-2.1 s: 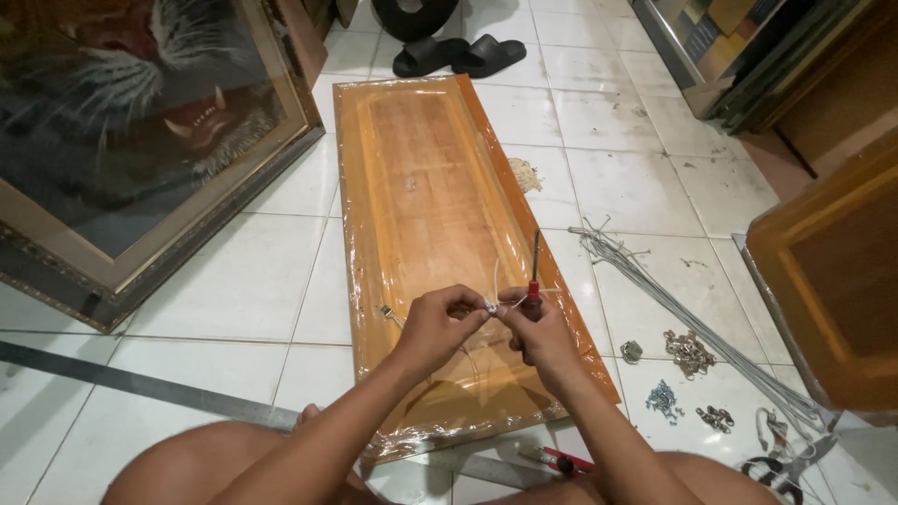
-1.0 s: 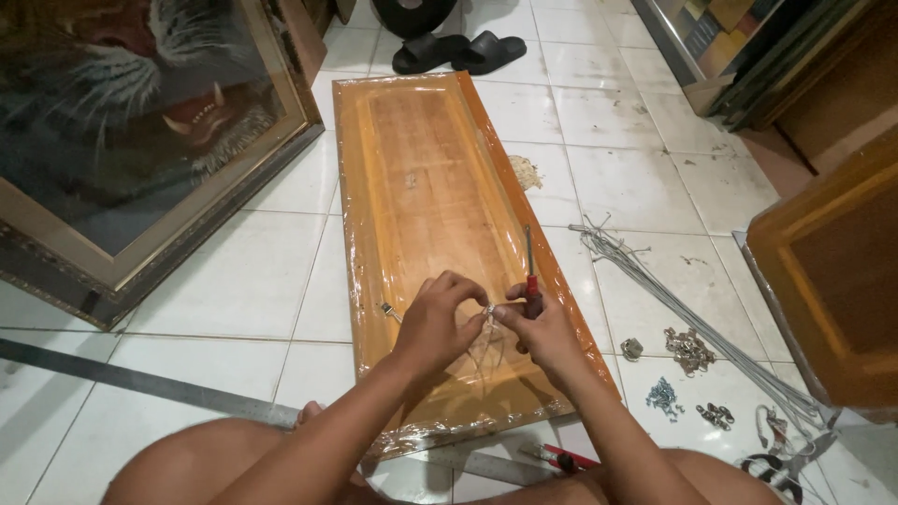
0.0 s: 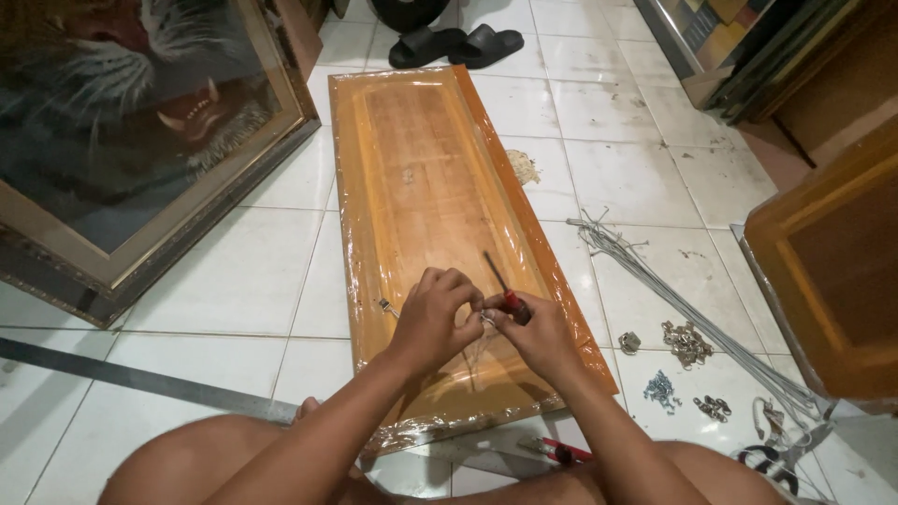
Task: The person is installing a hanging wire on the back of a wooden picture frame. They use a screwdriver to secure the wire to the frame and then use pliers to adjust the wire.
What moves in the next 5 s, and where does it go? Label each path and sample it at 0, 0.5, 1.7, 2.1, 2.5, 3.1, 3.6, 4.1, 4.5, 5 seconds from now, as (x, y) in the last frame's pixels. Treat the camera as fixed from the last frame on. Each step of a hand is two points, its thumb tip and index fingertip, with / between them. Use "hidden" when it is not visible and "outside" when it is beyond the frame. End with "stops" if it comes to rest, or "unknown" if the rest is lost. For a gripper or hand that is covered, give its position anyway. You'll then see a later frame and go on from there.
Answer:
red-handled screwdriver: (511, 299) (514, 288) (534, 289) (518, 296) (546, 282) (531, 283) (526, 282) (526, 283) (504, 290) (547, 278)
white hanging cord: (478, 334) (491, 337) (489, 320) (485, 331) (482, 313) (488, 325) (485, 326) (473, 339) (472, 344) (466, 336)
small metal hanger: (484, 314) (485, 314) (499, 302) (491, 314) (487, 296) (483, 310) (482, 313) (481, 308) (473, 314) (452, 305)
left hand: (476, 319)/(474, 315) (475, 320)/(473, 315) (479, 315)/(476, 302) (483, 315)/(481, 311) (475, 299)/(479, 295) (476, 308)/(480, 306) (473, 314)/(472, 312) (480, 318)/(481, 300) (473, 326)/(473, 298) (457, 316)/(456, 290)
right hand: (485, 316)/(484, 302) (491, 309)/(490, 306) (504, 306)/(505, 300) (493, 316)/(495, 310) (511, 303)/(512, 294) (513, 312)/(516, 303) (491, 315)/(504, 297) (487, 312)/(502, 302) (480, 326)/(483, 309) (527, 285)/(527, 296)

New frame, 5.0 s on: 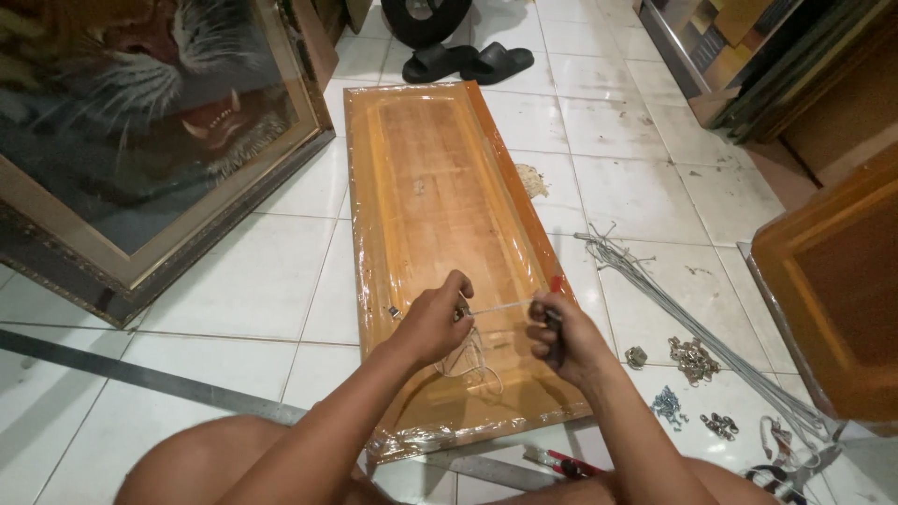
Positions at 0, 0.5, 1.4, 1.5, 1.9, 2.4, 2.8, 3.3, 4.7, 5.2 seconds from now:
red-handled screwdriver: (556, 289) (529, 292) (555, 299) (563, 307) (537, 295) (554, 310) (649, 315) (738, 347) (532, 318) (514, 301)
white hanging cord: (473, 345) (472, 356) (481, 351) (486, 355) (479, 349) (496, 351) (496, 351) (496, 351) (467, 352) (477, 346)
small metal hanger: (462, 313) (485, 318) (481, 308) (480, 303) (483, 316) (522, 350) hidden hidden hidden hidden
left hand: (466, 324)/(466, 298) (481, 323)/(483, 297) (480, 311)/(459, 284) (476, 304)/(454, 279) (483, 324)/(467, 294) (496, 344)/(491, 307) (487, 371)/(493, 346) (478, 344)/(476, 327) (386, 318)/(401, 317) (480, 325)/(481, 320)
right hand: (536, 295)/(535, 306) (500, 321)/(495, 291) (533, 318)/(540, 314) (550, 326)/(553, 322) (506, 308)/(505, 303) (533, 351)/(541, 299) (624, 341)/(618, 326) (715, 359)/(714, 361) (514, 323)/(511, 339) (483, 320)/(487, 314)

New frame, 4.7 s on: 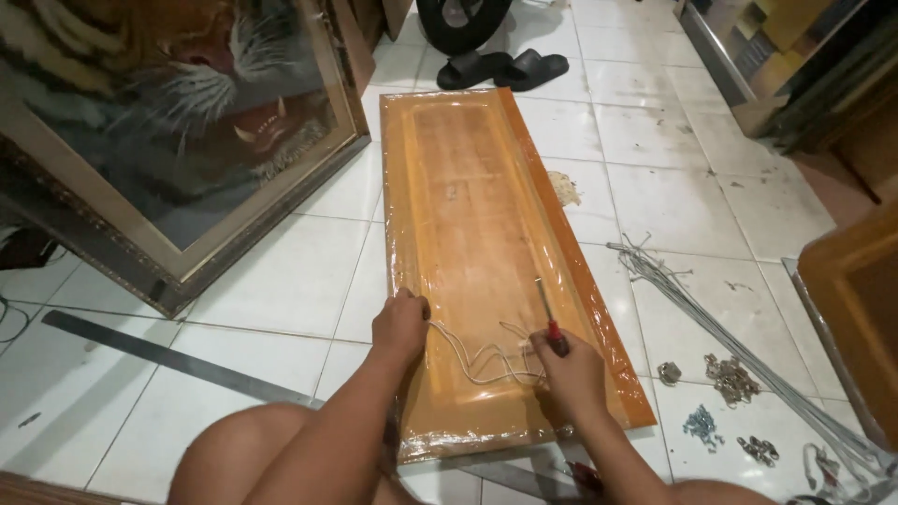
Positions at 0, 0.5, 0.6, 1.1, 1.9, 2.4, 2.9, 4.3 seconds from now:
red-handled screwdriver: (553, 330) (536, 312) (534, 311) (534, 315) (607, 295) outside outside (873, 399)
white hanging cord: (487, 359) (497, 353) (499, 355) (499, 361) (509, 327) (591, 265) (726, 219) (738, 254)
left hand: (409, 322)/(423, 322) (500, 335)/(501, 329) (505, 333)/(504, 330) (507, 337)/(510, 333) (437, 338)/(440, 338) (418, 346)/(433, 349) (432, 358)/(442, 324) (644, 151)/(640, 160)
right hand: (535, 334)/(531, 350) (503, 330)/(507, 323) (508, 332)/(509, 324) (515, 341)/(514, 330) (580, 315)/(594, 307) outside outside (881, 413)/(883, 393)

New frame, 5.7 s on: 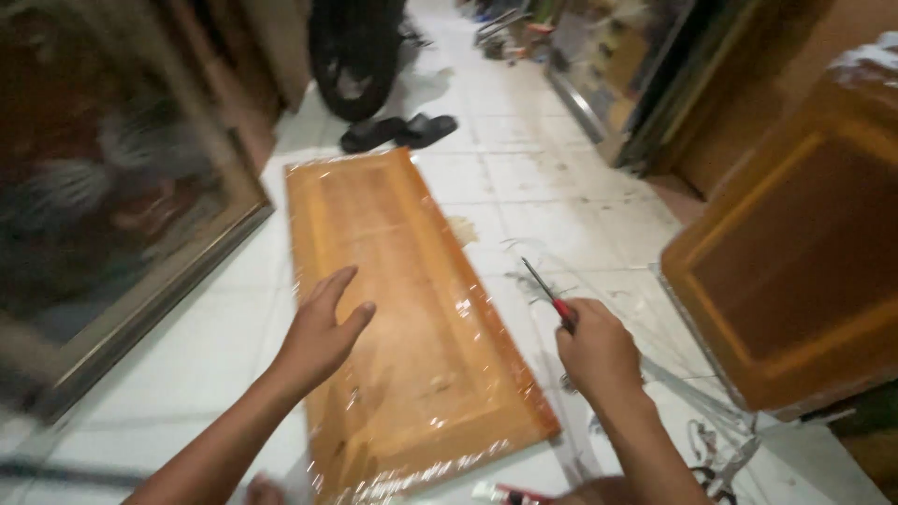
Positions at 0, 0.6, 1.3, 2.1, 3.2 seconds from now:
red-handled screwdriver: (561, 307) (459, 413) (460, 399) (701, 403) (549, 338)
left hand: (371, 306)/(354, 269) (333, 424)/(331, 420) (426, 411)/(429, 399) (412, 447)/(419, 411) (337, 386)/(303, 367)
right hand: (564, 331)/(563, 308) (465, 432)/(457, 417) (428, 422)/(432, 408) (673, 410)/(678, 416) (548, 358)/(547, 359)

